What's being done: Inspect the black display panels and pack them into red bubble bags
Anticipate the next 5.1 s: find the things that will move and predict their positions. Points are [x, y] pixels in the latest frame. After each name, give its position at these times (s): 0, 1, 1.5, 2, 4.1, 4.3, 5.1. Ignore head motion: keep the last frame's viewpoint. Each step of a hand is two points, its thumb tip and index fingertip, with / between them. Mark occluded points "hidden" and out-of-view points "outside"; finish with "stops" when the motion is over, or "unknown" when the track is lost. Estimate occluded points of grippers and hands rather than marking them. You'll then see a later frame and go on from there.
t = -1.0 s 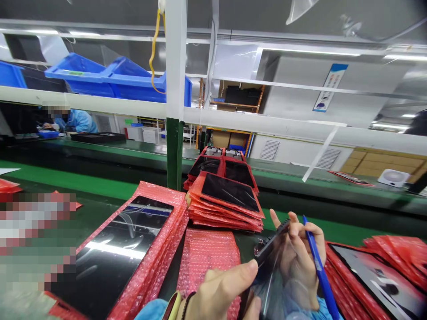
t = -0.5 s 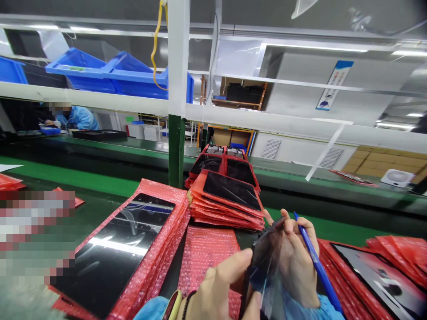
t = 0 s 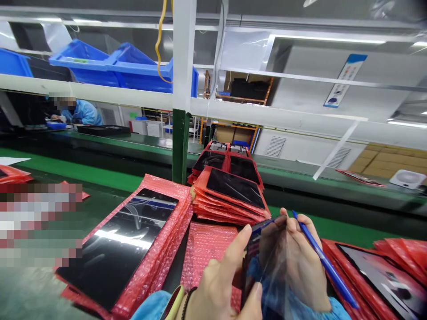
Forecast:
black display panel with clear film: [270, 274] [268, 274] [267, 275] [264, 274] [273, 292] [273, 295] [232, 299]
blue pen: [325, 260] [326, 258] [319, 250] [314, 247] [305, 240] [309, 241] [272, 248]
left hand: [251, 292]/[233, 227] [252, 289]/[236, 225] [236, 249]/[247, 215] [232, 235]/[240, 214] [244, 237]/[226, 198] [244, 235]/[227, 197] [191, 253]/[183, 236]
right hand: [290, 224]/[299, 219] [289, 223]/[297, 218] [285, 223]/[290, 217] [279, 223]/[284, 215] [273, 212]/[265, 209] [277, 211]/[270, 207] [246, 232]/[253, 232]

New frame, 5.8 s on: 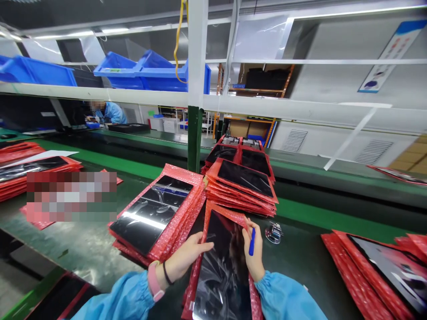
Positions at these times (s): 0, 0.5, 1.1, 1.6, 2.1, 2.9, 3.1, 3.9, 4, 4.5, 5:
black display panel with clear film: [223, 268] [169, 235] [143, 207] [152, 211] stops
red bubble bag: [197, 271] [202, 260] [166, 233] [172, 229] [178, 219] stops
black display panel with silver back: hidden [227, 262] [227, 262] [227, 262] [224, 261] [225, 261] [229, 258] [241, 214] [238, 210] [234, 208] [233, 215]
blue pen: [252, 242] [290, 264] [282, 257] [290, 287] [269, 279] [270, 271] [274, 268] [346, 251] [343, 251] [320, 241] [321, 239]
left hand: [214, 246]/[211, 244] [173, 204]/[173, 191] [143, 182]/[147, 178] [159, 190]/[157, 184] [203, 263]/[207, 248] [211, 245]/[208, 237] [225, 250]/[223, 234] [227, 195]/[222, 179] [225, 191]/[220, 175] [221, 188]/[219, 173] [219, 188]/[219, 175]
right hand: [244, 225]/[246, 223] [281, 244]/[280, 235] [280, 244]/[274, 231] [267, 250]/[261, 252] [240, 266]/[249, 278] [240, 261]/[249, 274] [248, 256]/[253, 269] [297, 215]/[281, 210] [291, 214]/[279, 207] [264, 207]/[265, 212] [271, 213]/[270, 209]

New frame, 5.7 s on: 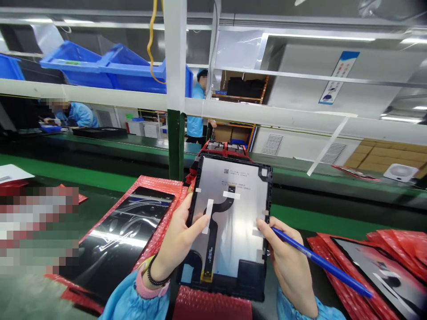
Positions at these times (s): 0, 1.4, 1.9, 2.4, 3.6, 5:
black display panel with silver back: [228, 227] [228, 235] [225, 240] [218, 223] [224, 209] [255, 206]
blue pen: [320, 261] [306, 253] [317, 258] [301, 248] [297, 243] [323, 286]
right hand: [257, 221]/[267, 240] [263, 225]/[266, 220] [260, 223]/[261, 220] [262, 212]/[254, 207] [266, 224]/[263, 216] [288, 248]/[290, 222]

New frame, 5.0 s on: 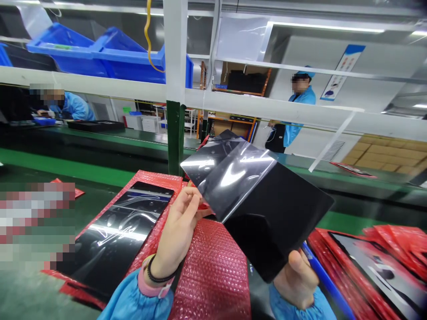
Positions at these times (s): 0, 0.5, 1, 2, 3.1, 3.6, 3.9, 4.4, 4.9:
black display panel with silver back: [257, 203] [191, 187] [180, 192] [204, 196] [208, 223] [212, 227] [220, 241] [223, 244] [225, 244]
blue pen: [327, 283] [275, 251] [257, 249] [287, 271] [329, 302] [349, 310] [335, 298] [311, 296] [294, 274]
right hand: [292, 244]/[293, 219] [249, 227]/[260, 197] [234, 230]/[265, 199] [252, 253]/[255, 212] [278, 257]/[260, 272] [280, 253]/[263, 251] [271, 245]/[266, 268] [252, 260]/[246, 251] [246, 264]/[261, 220]

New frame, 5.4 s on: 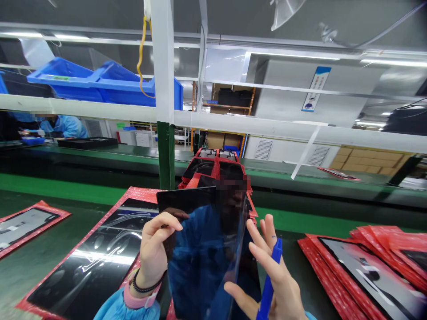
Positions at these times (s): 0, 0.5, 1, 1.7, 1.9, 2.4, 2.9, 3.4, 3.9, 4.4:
black display panel with silver back: [208, 253] [211, 252] [227, 252] [241, 265] [239, 265] [244, 262] [240, 263] [241, 267] [243, 267] [235, 265]
blue pen: [270, 281] [301, 287] [310, 279] [320, 268] [311, 259] [285, 241] [283, 236] [289, 235] [297, 235] [296, 234]
left hand: [174, 226]/[179, 231] [177, 236]/[186, 243] [191, 250]/[208, 258] [205, 257]/[168, 216] [210, 258]/[184, 214] [234, 282]/[210, 222] [229, 271]/[221, 223] [222, 264]/[227, 232] [206, 237]/[217, 227] [207, 227]/[213, 218]
right hand: [233, 274]/[246, 245] [254, 281]/[266, 278] unknown

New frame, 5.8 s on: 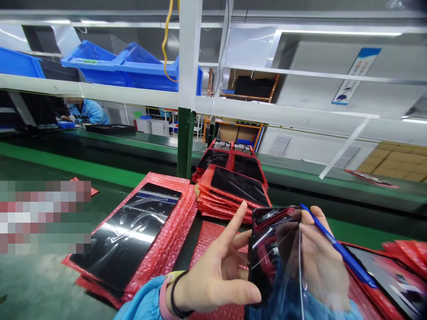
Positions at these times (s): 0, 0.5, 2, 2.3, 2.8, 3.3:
black display panel with silver back: [277, 267] [278, 268] [259, 270] [256, 269] [257, 269] [253, 276]
blue pen: [338, 246] [344, 254] [318, 247] [311, 242] [312, 244] [302, 246]
left hand: [263, 302]/[242, 204] [257, 300]/[249, 207] [236, 241]/[251, 236] [234, 239]/[240, 237] [227, 225]/[233, 236] [212, 225]/[218, 218]
right hand: [299, 221]/[313, 208] [302, 224]/[323, 206] [280, 231]/[286, 210] [275, 228]/[278, 210] [275, 231]/[277, 209] [270, 231]/[274, 219]

